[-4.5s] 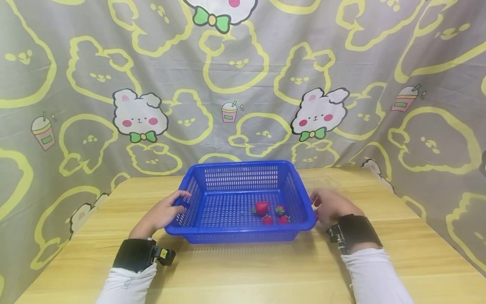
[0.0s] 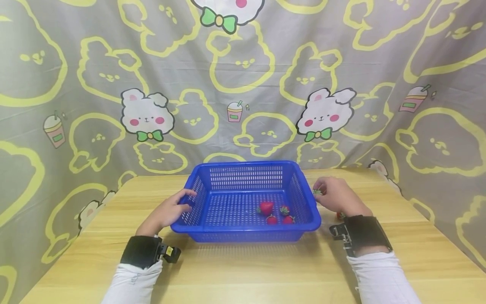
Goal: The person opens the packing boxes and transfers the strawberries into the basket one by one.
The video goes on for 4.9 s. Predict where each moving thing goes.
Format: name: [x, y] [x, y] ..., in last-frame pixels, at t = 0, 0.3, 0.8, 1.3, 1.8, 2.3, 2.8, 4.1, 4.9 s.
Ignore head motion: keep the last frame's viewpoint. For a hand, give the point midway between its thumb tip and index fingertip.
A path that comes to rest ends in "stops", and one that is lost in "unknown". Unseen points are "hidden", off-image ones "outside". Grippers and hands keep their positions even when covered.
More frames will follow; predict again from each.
red strawberry with green leaves: [320, 193] [320, 192] [319, 190] [319, 188] [318, 186] [317, 185] [311, 186] [296, 191] [290, 195]

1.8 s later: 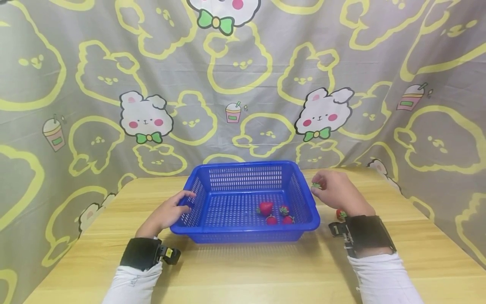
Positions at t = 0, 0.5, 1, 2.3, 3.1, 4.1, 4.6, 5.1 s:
red strawberry with green leaves: [317, 186] [316, 184] [310, 185] [295, 191] [289, 195] [279, 214] stops
right hand: [315, 188] [312, 186] [307, 187] [290, 194] [284, 198] [291, 191] [307, 184] [313, 199]

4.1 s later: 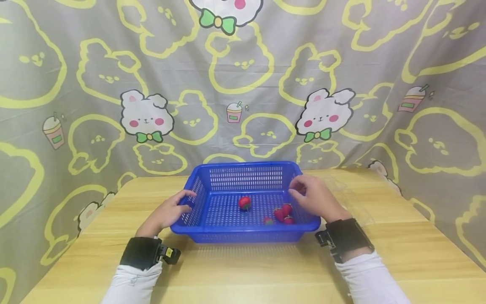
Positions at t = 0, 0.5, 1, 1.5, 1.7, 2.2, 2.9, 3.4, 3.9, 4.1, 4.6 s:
right hand: [292, 191] [308, 185] [313, 200] [307, 209] [306, 209] [304, 211] [304, 213] [304, 213] [307, 207] stops

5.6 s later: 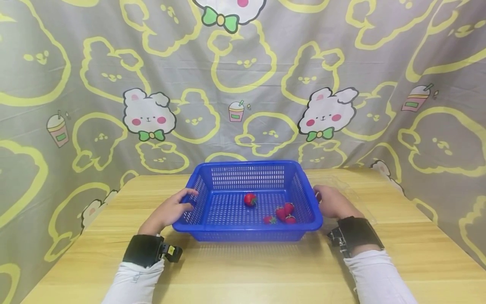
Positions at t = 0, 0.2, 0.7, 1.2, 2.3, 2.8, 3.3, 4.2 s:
red strawberry with green leaves: [318, 198] [318, 197] [319, 195] [320, 195] [320, 191] [319, 185] [312, 182] [286, 193]
right hand: [316, 205] [316, 205] [316, 203] [318, 201] [320, 192] [319, 186] [310, 182] [285, 196]

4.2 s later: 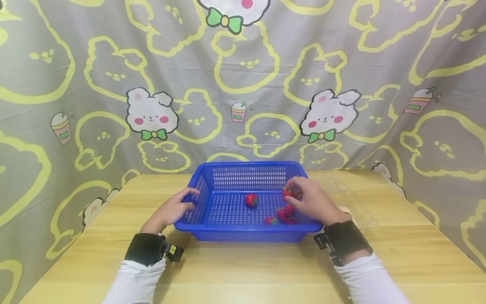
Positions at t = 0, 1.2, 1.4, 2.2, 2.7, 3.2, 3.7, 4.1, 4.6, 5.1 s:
red strawberry with green leaves: [288, 194] [290, 210] stops
right hand: [286, 197] [295, 192] [302, 188] [338, 212] [337, 218] [337, 216] [334, 210] [333, 208] [332, 205] [331, 200]

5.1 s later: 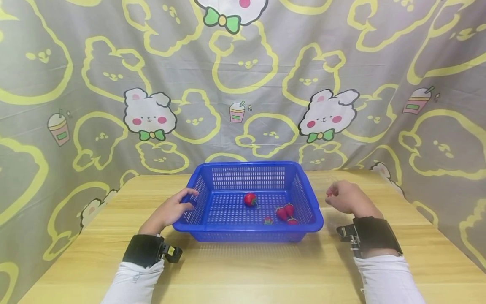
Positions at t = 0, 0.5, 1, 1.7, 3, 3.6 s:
small red strawberry with green leaves: [330, 194] [329, 192] [328, 190] [325, 187] [310, 189] [294, 196]
right hand: [330, 200] [327, 197] [325, 193] [321, 190] [305, 191] [292, 200]

